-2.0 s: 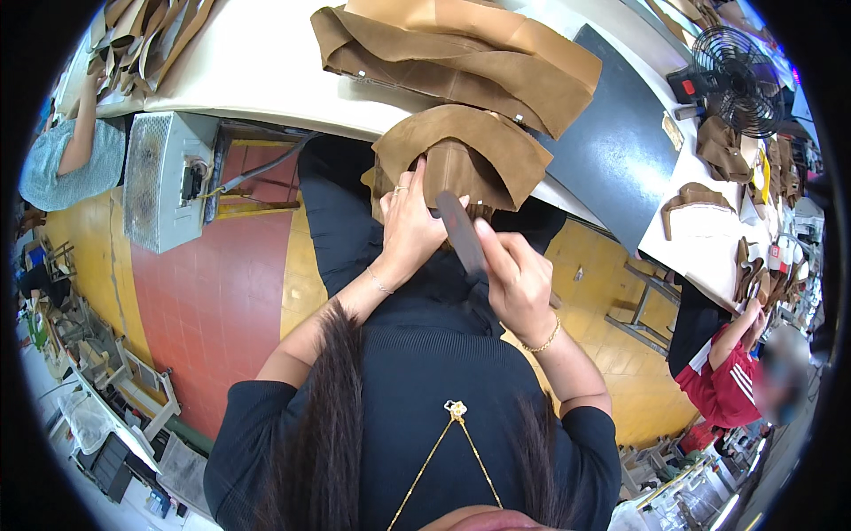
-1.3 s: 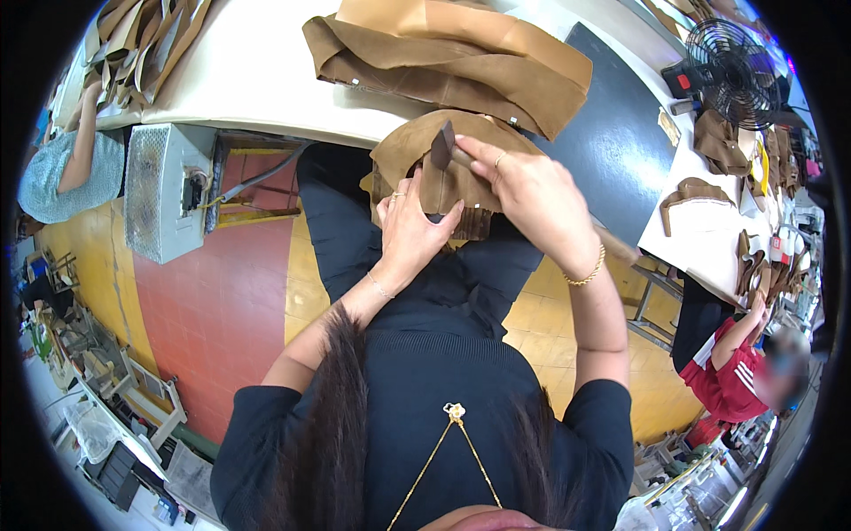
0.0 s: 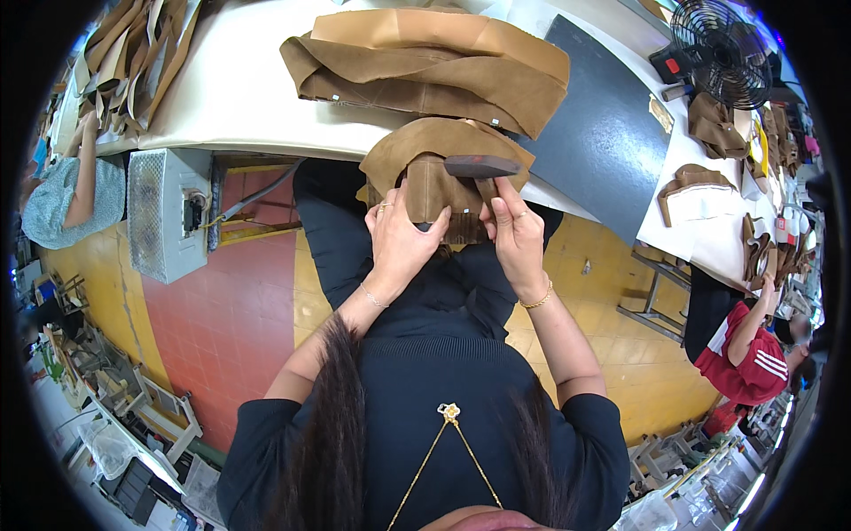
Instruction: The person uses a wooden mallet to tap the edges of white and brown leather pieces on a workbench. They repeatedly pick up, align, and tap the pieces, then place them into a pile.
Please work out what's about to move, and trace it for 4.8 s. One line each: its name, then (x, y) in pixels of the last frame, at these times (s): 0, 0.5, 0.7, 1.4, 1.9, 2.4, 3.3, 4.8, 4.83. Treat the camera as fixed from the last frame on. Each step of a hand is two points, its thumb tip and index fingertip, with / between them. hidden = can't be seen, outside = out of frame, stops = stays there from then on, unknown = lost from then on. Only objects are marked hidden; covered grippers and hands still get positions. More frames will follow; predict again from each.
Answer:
wooden-handled hammer: (489, 194) (474, 182) (465, 202) (636, 208) (638, 198) stops
brown suede shoe upper: (439, 166) (433, 168) (437, 159) (444, 160) (444, 160) (439, 168) (436, 165) (432, 74) (432, 74)
left hand: (445, 214)/(409, 180) (446, 214)/(411, 182) (444, 214)/(413, 184) (389, 252)/(383, 244) (394, 214)/(388, 163) (409, 221)/(383, 168) (346, 174)/(362, 169) (406, 42)/(405, 1) (403, 29)/outside
right hand: (486, 200)/(486, 170) (477, 188)/(471, 158) (468, 210)/(460, 176) (619, 173)/(634, 165) (376, 215)/(391, 147) (411, 221)/(435, 169) (512, 183)/(496, 179) (647, 193)/(656, 188) (643, 188)/(651, 182)

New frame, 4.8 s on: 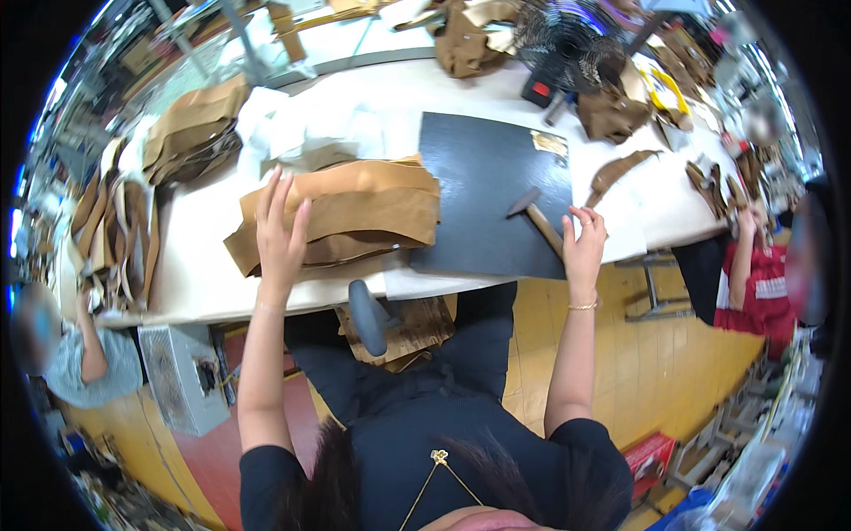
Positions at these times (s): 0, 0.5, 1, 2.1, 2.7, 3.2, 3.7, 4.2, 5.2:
small white reinforcement piece: hidden (265, 107) (263, 104) (273, 115) (142, 327) (170, 364) stops
long white-lined brown leather strip: (625, 182) (625, 182) (625, 182) (625, 182) (625, 182) (625, 182) (625, 182) (645, 176) (560, 200)
left hand: (302, 202)/(289, 171) (270, 115)/(247, 97) (265, 108)/(250, 103) (249, 111)/(268, 102) (125, 335)/(125, 331) (159, 368)/(153, 375) (115, 308)/(101, 320) (292, 117)/(254, 79) (498, 219)/(498, 198)
right hand: (563, 220)/(569, 210) (485, 225)/(487, 217) (487, 226)/(488, 218) unknown

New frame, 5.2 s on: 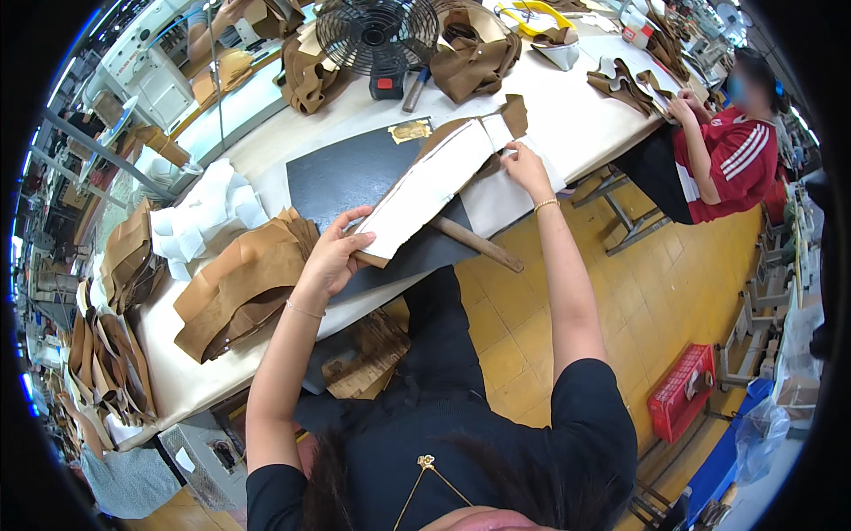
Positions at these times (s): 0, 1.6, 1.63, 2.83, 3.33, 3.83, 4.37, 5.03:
wooden-handled hammer: (452, 230) (561, 141) (561, 144) (455, 158) (451, 182) (438, 185) (432, 204) (434, 209)
long white-lined brown leather strip: (432, 183) (412, 213) (412, 214) (422, 221) (414, 226) (409, 231) stops
left hand: (372, 232)/(372, 210) (418, 256)/(409, 231) (419, 251)/(409, 228) (427, 181)/(422, 181) (418, 193)/(416, 187) (408, 204)/(407, 200) (402, 212)/(401, 211) (400, 213)/(400, 212)
right hand: (499, 158)/(505, 140) (541, 147)/(550, 138) (539, 152)/(545, 144) (455, 169)/(451, 148) (448, 189)/(442, 167) (440, 191)/(432, 168) (428, 207)/(420, 184) (429, 214)/(423, 190)

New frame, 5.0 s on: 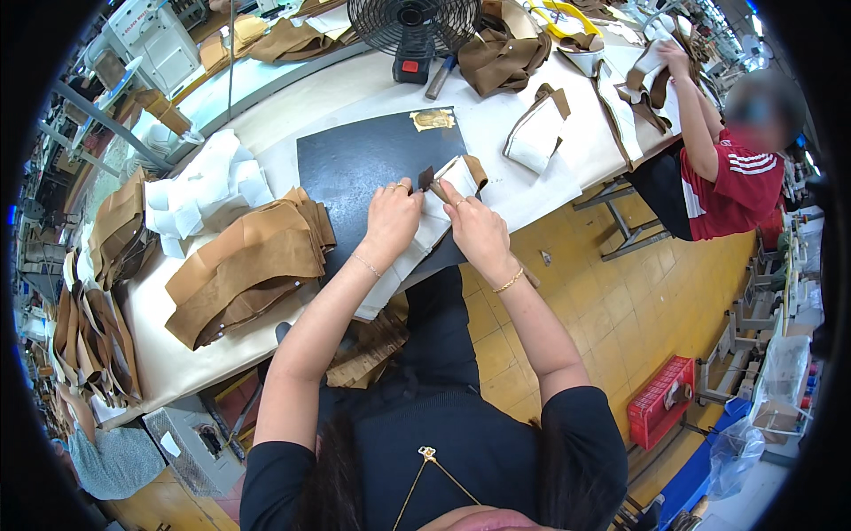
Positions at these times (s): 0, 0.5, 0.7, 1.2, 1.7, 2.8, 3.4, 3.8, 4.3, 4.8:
wooden-handled hammer: (456, 204) (455, 206) (455, 206) (455, 207) (454, 209) (466, 191) (463, 188) (454, 197) (451, 207) (445, 224)
long white-lined brown leather strip: (425, 228) (426, 230) (426, 230) (426, 230) (422, 230) (440, 216) (439, 215) (438, 219) (434, 224) (431, 233)
left hand: (416, 202)/(416, 201) (415, 203)/(415, 201) (415, 203)/(415, 201) (416, 202)/(414, 203) (411, 206)/(411, 197) (427, 197)/(425, 193) (426, 207)/(420, 199) (421, 212)/(416, 204) (415, 219)/(413, 214) (412, 228)/(412, 223)
right hand: (448, 208)/(444, 182) (447, 209)/(444, 182) (446, 209)/(444, 183) (447, 209)/(445, 183) (448, 212)/(446, 184) (460, 186)/(455, 162) (456, 193)/(450, 165) (451, 205)/(444, 178) (445, 216)/(440, 188) (440, 223)/(432, 194)

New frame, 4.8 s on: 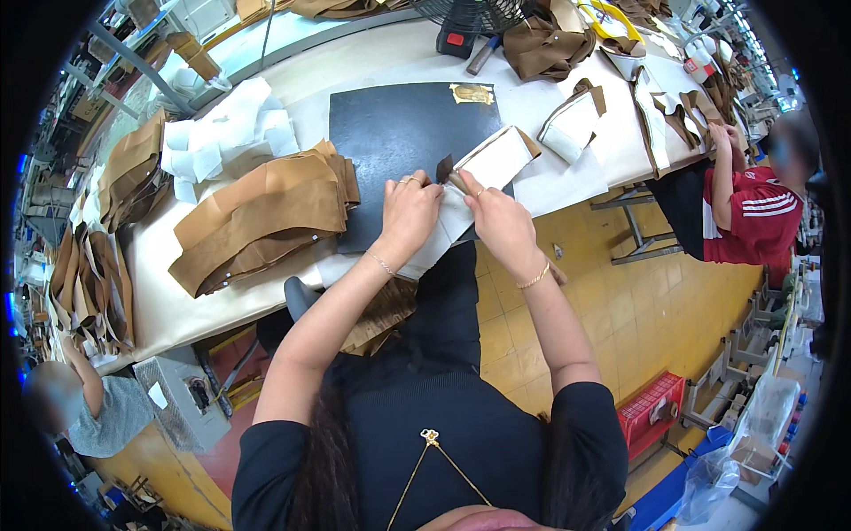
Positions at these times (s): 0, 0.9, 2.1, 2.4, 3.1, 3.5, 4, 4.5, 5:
wooden-handled hammer: (473, 198) (469, 204) (472, 192) (470, 207) (457, 217) (449, 208) (468, 203) (462, 203) (453, 201)
long white-lined brown leather strip: (456, 206) (454, 209) (462, 198) (471, 186) (477, 180) (485, 179) (485, 169) (474, 171) (475, 172)
left hand: (438, 198)/(438, 193) (427, 210)/(427, 206) (428, 200)/(429, 194) (424, 204)/(425, 195) (415, 212)/(415, 209) (410, 218)/(409, 212) (418, 198)/(419, 191) (411, 212)/(411, 204) (408, 221)/(408, 216)
right hand: (469, 196)/(465, 166) (467, 210)/(460, 181) (470, 196)/(465, 164) (467, 206)/(460, 175) (455, 220)/(446, 185) (449, 221)/(440, 184) (467, 203)/(461, 174) (459, 206)/(447, 175) (452, 211)/(440, 178)

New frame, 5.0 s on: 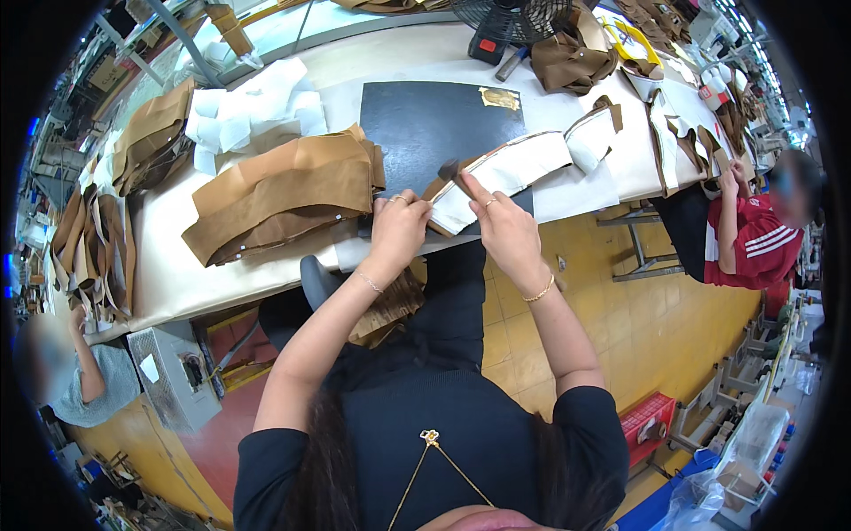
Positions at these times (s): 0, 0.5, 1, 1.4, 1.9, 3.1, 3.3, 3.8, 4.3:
wooden-handled hammer: (475, 196) (466, 219) (459, 190) (434, 131) stops
small white reinforcement piece: (150, 368) (150, 368) (150, 368) (150, 368) (152, 357) (122, 353) (131, 303) (367, 248) (554, 234)
left hand: (429, 212)/(429, 208) (431, 216)/(427, 212) (380, 266)/(377, 254) (168, 346)/(166, 341) (159, 355)/(152, 364) (126, 370)/(126, 365) (134, 323)/(134, 306) (318, 209)/(364, 214) (473, 192)/(492, 203)
right hand: (475, 205)/(466, 172) (467, 220)/(456, 188) (452, 195)/(451, 155) (423, 129)/(447, 97) outside/(96, 407) unknown

